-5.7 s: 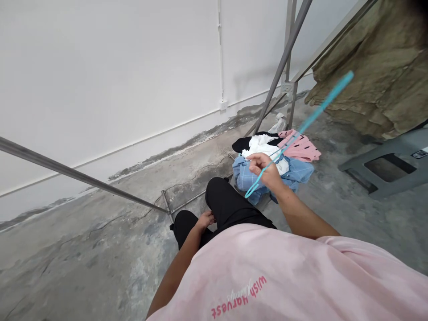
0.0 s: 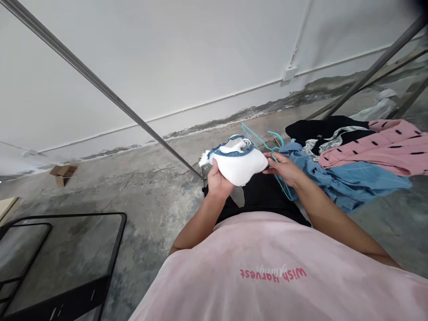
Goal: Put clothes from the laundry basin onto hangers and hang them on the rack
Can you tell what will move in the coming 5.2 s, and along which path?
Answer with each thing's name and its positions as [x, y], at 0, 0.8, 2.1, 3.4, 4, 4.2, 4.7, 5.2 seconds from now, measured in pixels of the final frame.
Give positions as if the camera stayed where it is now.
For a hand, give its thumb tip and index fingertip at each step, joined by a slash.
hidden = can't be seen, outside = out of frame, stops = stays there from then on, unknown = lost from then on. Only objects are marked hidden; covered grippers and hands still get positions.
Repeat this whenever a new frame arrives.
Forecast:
turquoise clothes hanger: [269, 153] [292, 134] [307, 132] [318, 127] [312, 139] [294, 150] [275, 158] [284, 156]
white top with blue trim: [237, 163] [266, 181] [257, 176] [257, 176] [256, 185] [255, 184] stops
left hand: [215, 156]/[228, 147] [248, 210]/[243, 212] [222, 159]/[228, 162] [218, 161]/[221, 159] [226, 164]/[225, 162] [227, 164]/[225, 158] [233, 167]/[229, 156] [228, 170]/[231, 161]
right hand: [264, 159]/[261, 157] [278, 155]/[281, 152] [293, 149]/[296, 147] [303, 148]/[303, 146] [307, 151]/[308, 145] [286, 159]/[289, 156] [264, 170]/[274, 167] [273, 166]/[284, 161]

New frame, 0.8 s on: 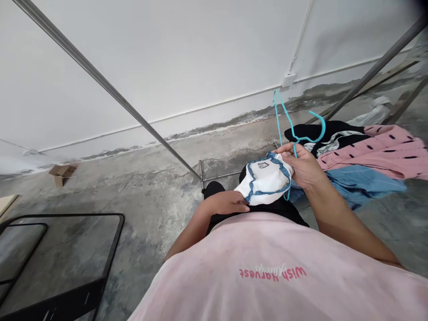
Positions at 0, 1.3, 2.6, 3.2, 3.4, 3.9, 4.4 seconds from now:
turquoise clothes hanger: [290, 136] [304, 134] [314, 129] [309, 140] [292, 150] [274, 158] [283, 156]
white top with blue trim: [265, 180] [257, 176] [256, 176] [256, 185] [255, 183] stops
left hand: [248, 209]/[243, 211] [223, 159]/[228, 162] [220, 161]/[222, 158] [227, 164]/[226, 162] [228, 163]/[226, 158] [234, 165]/[230, 155] [229, 169]/[231, 161]
right hand: [277, 155]/[279, 152] [291, 150]/[294, 148] [300, 149]/[301, 147] [304, 151]/[305, 147] [284, 160]/[287, 157] [263, 170]/[273, 168] [272, 166]/[282, 162]

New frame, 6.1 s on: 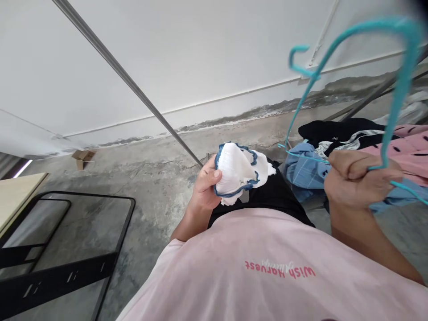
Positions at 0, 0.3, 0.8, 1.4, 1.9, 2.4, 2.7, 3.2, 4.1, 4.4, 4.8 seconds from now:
turquoise clothes hanger: [344, 111] [347, 145] [289, 129] [307, 131] [268, 154] [272, 162] [265, 170] [262, 171] [291, 156] [279, 159] [271, 166]
white top with blue trim: [239, 170] [235, 178] [240, 182] [230, 176] [236, 183] [234, 172] [236, 177] [244, 178] [245, 170] [254, 175] [260, 180]
left hand: [221, 167]/[228, 156] [230, 168]/[240, 161] [233, 175]/[245, 169] [214, 162]/[223, 159] [213, 168]/[225, 163] [198, 157]/[198, 153] [211, 161]/[215, 155] [227, 165]/[231, 160] [201, 155]/[205, 158] [216, 161]/[210, 151] [238, 167]/[240, 167]
right hand: [408, 170]/[361, 179] outside/[377, 180] [305, 149]/[298, 165] [335, 149]/[321, 165] [285, 152]/[288, 164] [269, 162]/[287, 170] [263, 169]/[280, 178] [260, 170]/[274, 178] [284, 152]/[302, 165] [276, 157]/[297, 168] [267, 164]/[287, 174]

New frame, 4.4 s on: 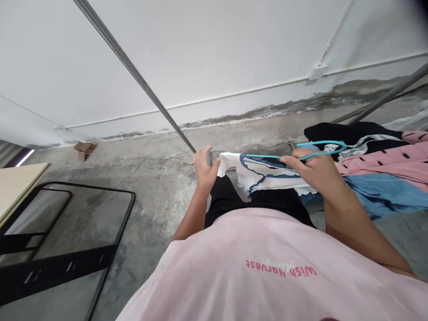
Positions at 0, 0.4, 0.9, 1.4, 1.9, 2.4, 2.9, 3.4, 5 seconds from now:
turquoise clothes hanger: [284, 158] [275, 165] [245, 143] [247, 144] [243, 139] [237, 139] [232, 142] [235, 141] hidden
white top with blue trim: [257, 174] [263, 179] [250, 170] [252, 171] [259, 168] [245, 166] [249, 169] [251, 168] hidden
left hand: [219, 158]/[213, 148] [241, 165]/[243, 166] [208, 155]/[211, 154] [210, 156]/[213, 154] [208, 155]/[210, 153] [201, 155]/[203, 153] [199, 154]/[202, 153] [203, 156]/[206, 153] [235, 170]/[242, 177]
right hand: [281, 156]/[302, 168] [272, 163]/[292, 173] [297, 148]/[292, 147] [302, 146]/[300, 147] [326, 141]/[324, 142] [309, 146]/[311, 141] [301, 154]/[292, 154] [304, 146]/[306, 145] unknown

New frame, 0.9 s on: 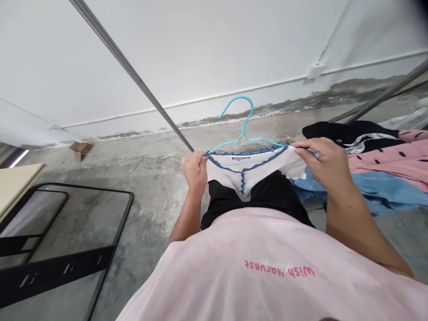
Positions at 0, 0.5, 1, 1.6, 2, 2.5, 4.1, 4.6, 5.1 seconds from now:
turquoise clothes hanger: [243, 143] [245, 143] [241, 139] [235, 139] [231, 142] [233, 141] hidden hidden hidden
white top with blue trim: [249, 170] [251, 171] [258, 168] [243, 166] [247, 169] [250, 169] hidden outside [152, 9]
left hand: [206, 155]/[209, 154] [208, 156]/[211, 154] [206, 155]/[209, 153] [199, 155]/[201, 153] [197, 154]/[200, 153] [201, 156]/[204, 153] [234, 170]/[240, 177] [239, 184]/[245, 187] [240, 186]/[244, 187]
right hand: [296, 148]/[291, 146] [301, 145]/[298, 147] [325, 141]/[323, 142] [308, 146]/[310, 141] [300, 154]/[291, 154] [303, 145]/[305, 145] unknown

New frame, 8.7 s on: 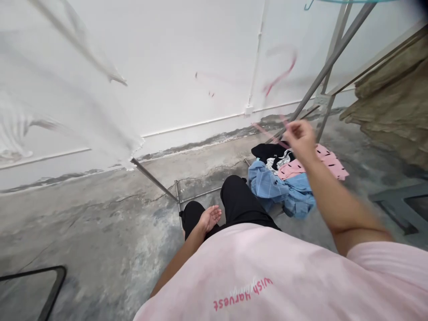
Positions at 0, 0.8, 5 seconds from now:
pink clothes hanger: [274, 111] [218, 195] [240, 167]
pink garment with black dashes: [320, 164] [320, 164] [250, 191]
left hand: [214, 204]/[219, 206] [207, 200]/[215, 201] [232, 203]/[231, 196]
right hand: [283, 129]/[282, 124] [222, 214]/[220, 209] [256, 183]/[249, 184]

